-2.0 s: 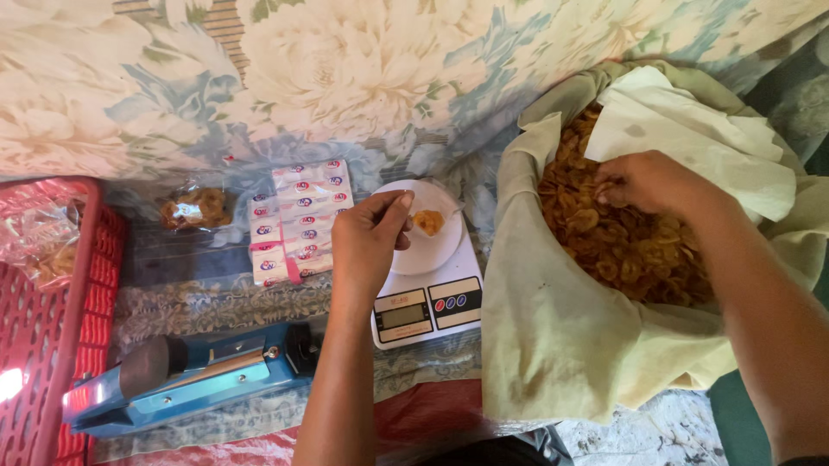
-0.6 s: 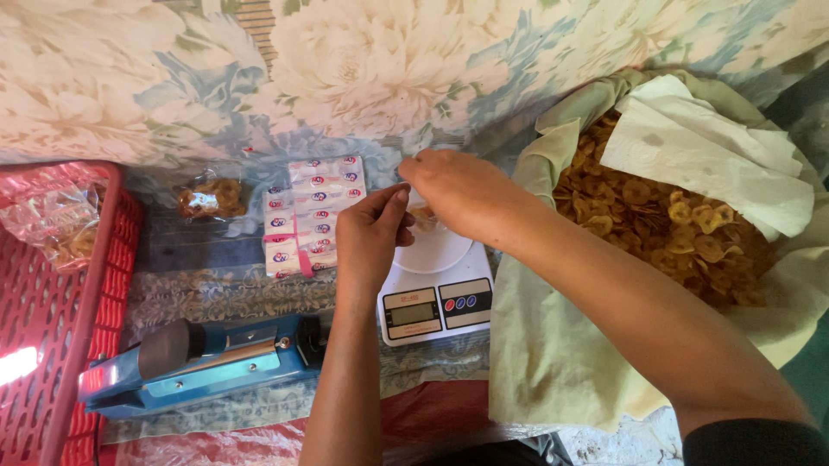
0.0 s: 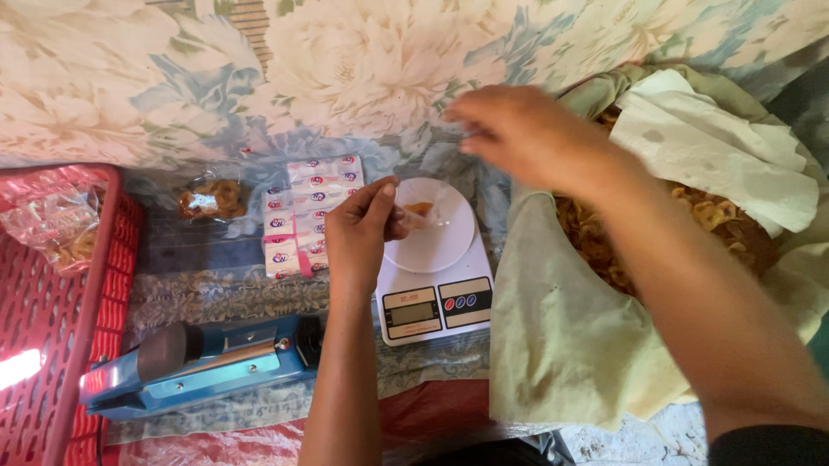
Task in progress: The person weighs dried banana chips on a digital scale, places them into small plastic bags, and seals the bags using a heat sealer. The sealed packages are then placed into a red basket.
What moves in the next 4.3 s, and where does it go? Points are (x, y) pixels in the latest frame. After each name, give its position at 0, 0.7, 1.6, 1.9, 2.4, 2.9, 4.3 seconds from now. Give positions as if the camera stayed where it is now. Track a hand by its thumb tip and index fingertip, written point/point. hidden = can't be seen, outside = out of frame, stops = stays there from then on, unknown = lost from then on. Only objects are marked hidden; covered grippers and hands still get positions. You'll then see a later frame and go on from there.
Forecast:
small clear plastic bag of banana chips: (418, 211) (428, 216) (422, 213) (423, 214) (428, 218) (426, 215) (402, 231)
left hand: (387, 189)/(395, 181) (403, 192)/(413, 186) (402, 195)/(413, 189) (394, 193)/(404, 187) (408, 199)/(418, 194) (400, 199)/(411, 192) (387, 204)/(396, 195)
right hand: (465, 148)/(455, 122) (600, 196)/(600, 182) (431, 203)/(427, 194) (430, 184)/(428, 170) (578, 155)/(577, 137) (602, 143)/(597, 130) (409, 215)/(406, 202)

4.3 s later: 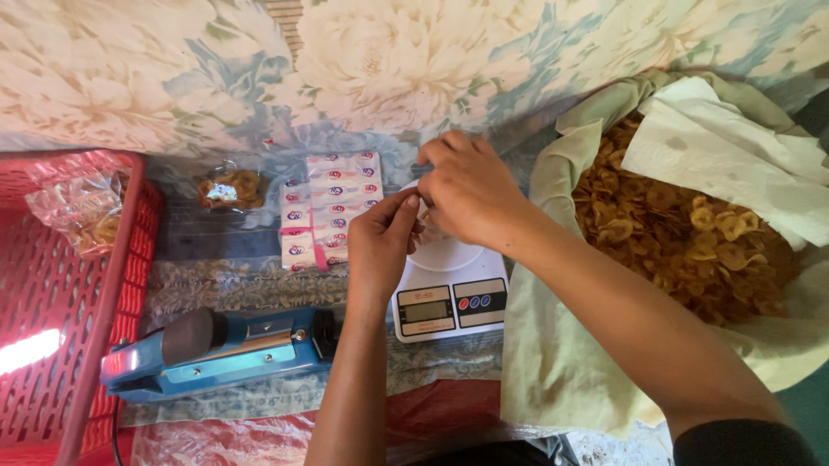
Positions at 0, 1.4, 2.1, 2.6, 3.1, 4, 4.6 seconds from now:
small clear plastic bag of banana chips: (426, 227) (447, 228) (450, 220) (454, 226) (447, 232) (443, 236) (450, 241)
left hand: (413, 199)/(422, 191) (463, 266)/(441, 206) (462, 235)/(445, 184) (459, 243)/(439, 192) (463, 248)/(442, 195) (460, 253)/(443, 198) (453, 265)/(442, 204)
right hand: (435, 211)/(432, 198) (486, 199)/(486, 188) (532, 193)/(527, 174) (653, 161)/(642, 144) (635, 143)/(636, 137) (440, 220)/(443, 219) (593, 172)/(598, 155)

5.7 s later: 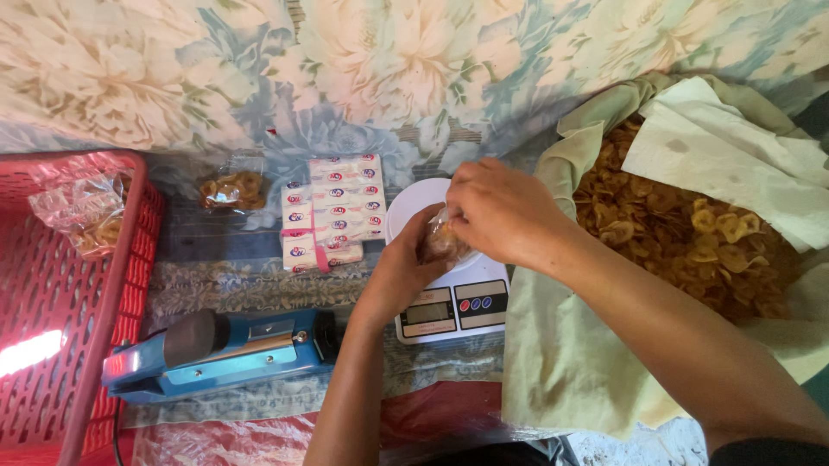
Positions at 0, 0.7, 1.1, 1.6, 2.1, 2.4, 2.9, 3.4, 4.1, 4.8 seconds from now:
small clear plastic bag of banana chips: (444, 238) (452, 242) (440, 234) (406, 214) (414, 214) (417, 217) (422, 218) (425, 221) stops
left hand: (449, 265)/(440, 208) (421, 226)/(447, 208) (407, 212)/(429, 204) (361, 195)/(384, 189) (371, 197)/(389, 187) (378, 197)/(397, 189) (384, 197)/(405, 191) (388, 199)/(408, 193) (421, 209)/(427, 199) (379, 204)/(373, 168)
right hand: (457, 224)/(462, 216) (481, 237)/(484, 227) (470, 226)/(461, 184) (483, 315)/(469, 306) (483, 313)/(468, 304) (481, 320)/(467, 308) (503, 276)/(485, 274) (504, 277)/(486, 274) (508, 263)/(487, 248) (517, 253)/(495, 229)

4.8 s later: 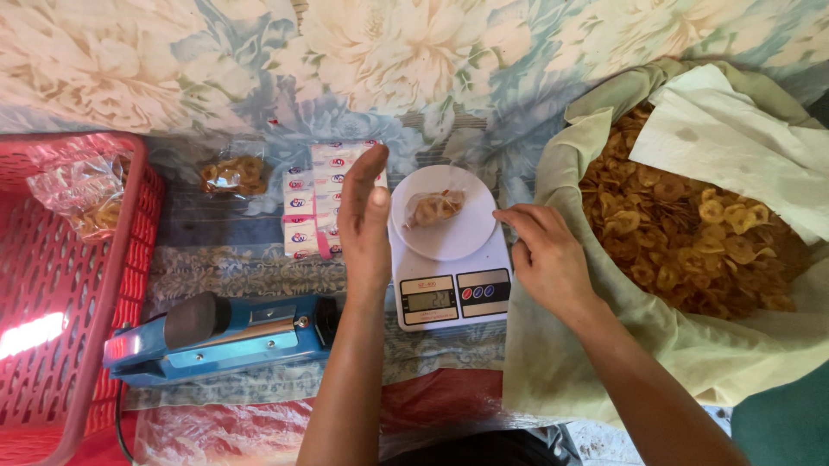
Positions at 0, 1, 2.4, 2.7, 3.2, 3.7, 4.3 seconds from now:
small clear plastic bag of banana chips: (434, 207) (434, 207) (427, 186) (435, 190) (449, 186) (456, 211) (452, 217)
left hand: (381, 189)/(375, 151) (347, 185)/(371, 160) (401, 146)/(376, 137) (403, 166)/(398, 155) (432, 195)/(433, 183) (446, 214)/(447, 198) (458, 239)/(457, 223)
right hand: (522, 241)/(499, 216) (623, 185)/(621, 170) (610, 189)/(602, 160) (611, 187)/(606, 158) (624, 182)/(624, 156) (640, 176)/(638, 156) (653, 172)/(653, 156)

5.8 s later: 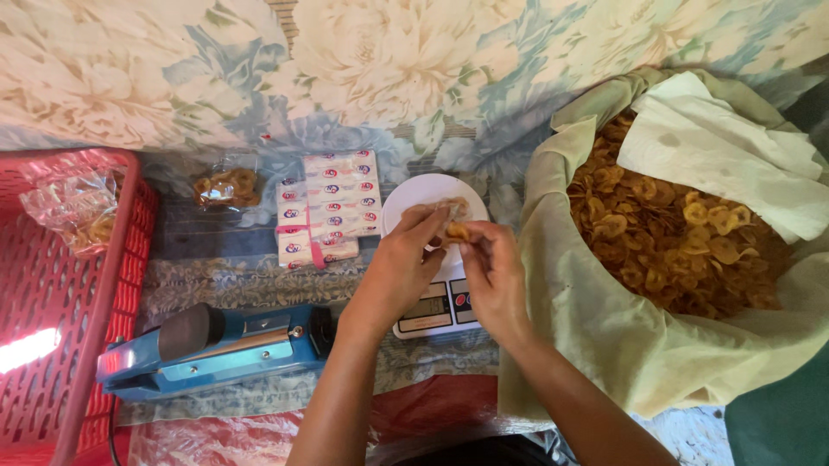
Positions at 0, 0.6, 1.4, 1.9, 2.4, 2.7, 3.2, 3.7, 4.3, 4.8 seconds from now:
small clear plastic bag of banana chips: (438, 216) (441, 224) (430, 206) (430, 203) (422, 203) (423, 205) stops
round banana chip: (457, 233) (445, 235) hidden hidden (447, 244) (447, 244) (466, 246) (433, 238) hidden hidden
left hand: (439, 252)/(447, 206) (433, 244)/(442, 192) (431, 226)/(417, 180) (413, 223)/(403, 184) (422, 241)/(418, 201) (422, 240)/(413, 201) (446, 260)/(407, 208) (425, 242)/(415, 215) (424, 248)/(404, 211) (400, 230)/(379, 204)
right hand: (463, 249)/(469, 225) (454, 236)/(454, 205) (437, 212)/(436, 181) (457, 218)/(443, 178) (482, 224)/(474, 202) (476, 252)/(483, 237) (468, 248)/(474, 239) (450, 248)/(454, 241) (448, 260)/(438, 243) (586, 191)/(583, 174)

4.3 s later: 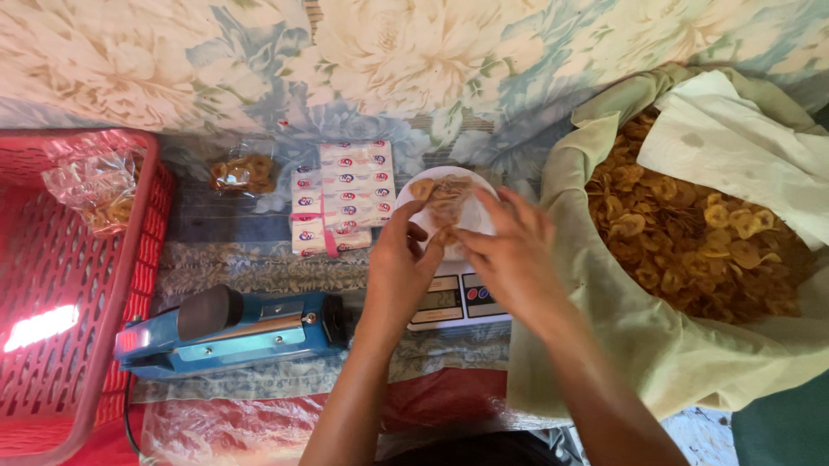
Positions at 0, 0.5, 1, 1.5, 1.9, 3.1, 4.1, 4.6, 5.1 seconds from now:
yellow banana chip: hidden hidden hidden hidden hidden (564, 197) (507, 225) (637, 199) hidden
left hand: (439, 241)/(421, 202) (417, 222)/(397, 195) (420, 236)/(394, 200) (420, 235)/(396, 201) (430, 235)/(409, 201) (452, 255)/(424, 208) (410, 258)/(401, 205) (406, 264)/(401, 207) (438, 246)/(417, 205)
right hand: (463, 254)/(455, 236) (606, 190)/(604, 173) (618, 162)/(620, 155) (638, 179)/(628, 166) (626, 178)/(609, 153) (575, 204)/(575, 189) (512, 235)/(519, 222) (677, 206)/(683, 196) (491, 265)/(459, 246)

